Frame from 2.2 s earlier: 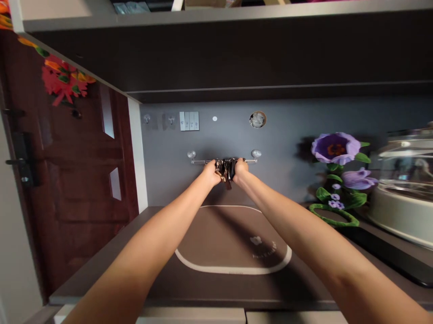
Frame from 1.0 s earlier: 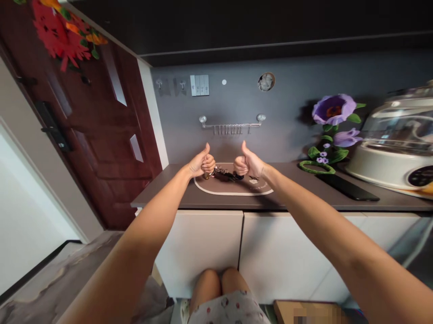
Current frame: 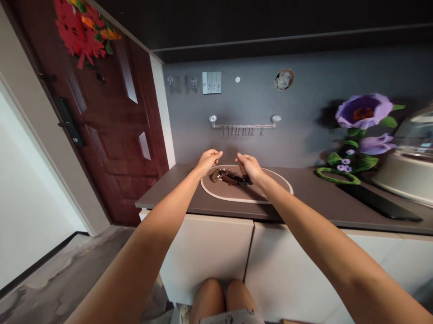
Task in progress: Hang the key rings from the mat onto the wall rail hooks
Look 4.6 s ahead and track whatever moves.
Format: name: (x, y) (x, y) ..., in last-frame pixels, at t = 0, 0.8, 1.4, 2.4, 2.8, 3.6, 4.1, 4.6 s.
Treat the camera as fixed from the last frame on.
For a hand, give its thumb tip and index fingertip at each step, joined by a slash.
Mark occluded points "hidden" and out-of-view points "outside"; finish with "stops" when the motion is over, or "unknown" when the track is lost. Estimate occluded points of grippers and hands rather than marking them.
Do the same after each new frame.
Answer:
key ring with long wooden charm: (214, 177) (214, 177) (214, 175) (217, 161) (220, 160) (220, 142) (221, 144) (221, 147)
left hand: (223, 153)/(219, 158) (223, 173)/(224, 170) (219, 166)/(222, 169) (216, 154)/(219, 156) (219, 157)/(220, 158) (212, 159)/(214, 161) (213, 160)/(215, 163) (212, 162)/(215, 164)
right hand: (238, 152)/(238, 161) (227, 165)/(225, 165) (226, 168)/(224, 168) (223, 160)/(223, 162) (227, 157)/(227, 159) (228, 131)/(227, 136) (227, 133)/(226, 137) (228, 139)/(227, 138)

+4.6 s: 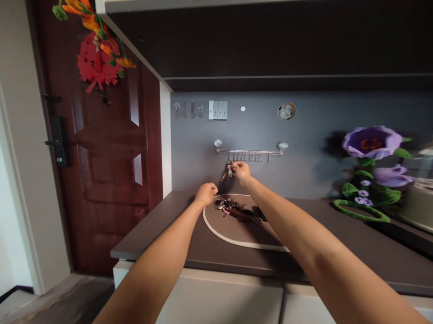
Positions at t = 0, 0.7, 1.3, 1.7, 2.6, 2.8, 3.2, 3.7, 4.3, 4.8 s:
key ring with slim black key: hidden hidden hidden (223, 196) (227, 195) (227, 194) (233, 186) (234, 167) stops
left hand: (215, 191)/(218, 193) (218, 197)/(222, 195) (218, 194)/(220, 196) (221, 189)/(222, 191) (227, 187)/(226, 188) (225, 186)/(225, 186) (224, 191)/(225, 193) stops
right hand: (233, 165)/(231, 163) (231, 196)/(228, 193) (228, 199)/(225, 199) (227, 197)/(225, 195) (229, 189)/(228, 190) (230, 188)/(230, 189) (236, 181)/(235, 182) (239, 161)/(238, 162) (238, 163)/(237, 162) (239, 166)/(237, 165)

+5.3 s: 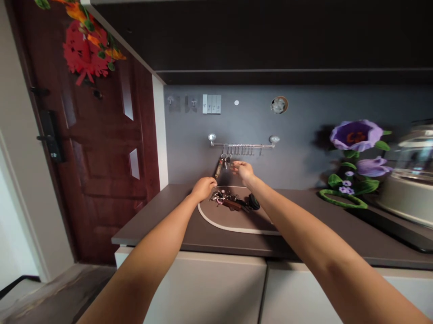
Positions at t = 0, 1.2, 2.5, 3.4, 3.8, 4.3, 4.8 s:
key ring with pink loop strap: (219, 201) (219, 198) (219, 192) (222, 191) (229, 186) (235, 168) (233, 166)
left hand: (216, 185)/(218, 186) (215, 190)/(216, 192) (214, 175)/(215, 176) (222, 176)/(221, 176) (218, 177)/(219, 178) (220, 185)/(221, 187) (220, 185)/(221, 189)
right hand: (235, 165)/(233, 163) (225, 190)/(223, 191) (224, 185)/(222, 181) (225, 180)/(223, 181) (231, 174)/(230, 176) (237, 155)/(236, 156) (235, 154)/(234, 154)

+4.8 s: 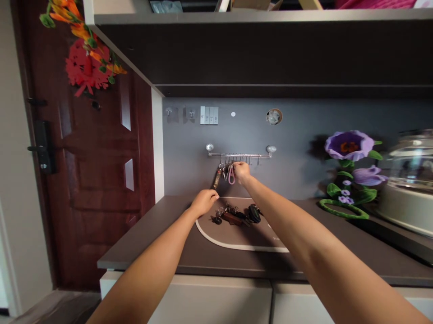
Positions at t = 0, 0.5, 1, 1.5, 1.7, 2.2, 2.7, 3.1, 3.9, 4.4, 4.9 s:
small ring with silver key: hidden hidden hidden hidden hidden hidden (221, 210) (221, 209) (224, 204) (231, 202) (240, 175)
left hand: (219, 196)/(219, 200) (217, 196)/(219, 200) (217, 195)/(218, 197) (218, 201)/(219, 200) (218, 205)/(219, 203) (218, 209)/(219, 210) (218, 203)/(218, 206) (218, 197)/(218, 198) (221, 194)/(220, 194) (221, 195)/(220, 196) (220, 203)/(222, 207)
right hand: (233, 164)/(232, 164) (234, 167)/(233, 168) (234, 171)/(233, 169) (232, 183)/(232, 178) (229, 193)/(227, 190) (226, 204)/(222, 204) (224, 204)/(222, 205) (224, 202)/(221, 202) (223, 196)/(223, 197) (230, 191)/(231, 193) (238, 169)/(237, 170)

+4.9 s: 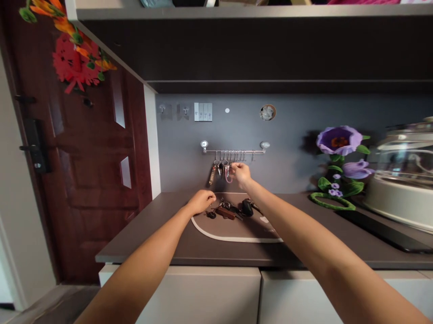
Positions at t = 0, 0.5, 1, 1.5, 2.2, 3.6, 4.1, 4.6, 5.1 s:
key ring with round black fob: (211, 214) (211, 214) (211, 214) (211, 214) (210, 214) (213, 200) (214, 200) (216, 199) (218, 197)
left hand: (215, 198)/(216, 202) (215, 199)/(216, 202) (215, 200)/(216, 202) (216, 198)/(214, 198) (209, 215)/(214, 209) (213, 194)/(213, 193) (214, 192)/(214, 194) (213, 193)/(214, 194) (217, 196)/(216, 195)
right hand: (232, 165)/(231, 166) (230, 160)/(230, 159) (231, 164)/(231, 162) (231, 168)/(232, 165) (225, 195)/(222, 193) (217, 197)/(217, 196) (217, 196)/(216, 198) (219, 193)/(218, 194) (221, 190)/(221, 192)

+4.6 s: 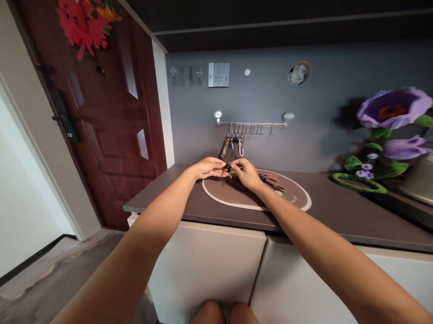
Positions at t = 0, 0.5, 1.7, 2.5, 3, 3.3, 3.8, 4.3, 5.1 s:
key ring with round black fob: (229, 170) (231, 168) (249, 137) (248, 142) stops
left hand: (226, 165)/(227, 166) (230, 168)/(229, 168) (230, 174)/(230, 177) (228, 173)/(229, 175) (228, 169)/(230, 170) (233, 163)/(234, 164) (231, 170)/(235, 170) (233, 171)/(232, 173) (234, 159)/(235, 160)
right hand: (232, 165)/(232, 166) (234, 163)/(234, 165) (252, 133)/(250, 133) (250, 138)/(249, 138) unknown

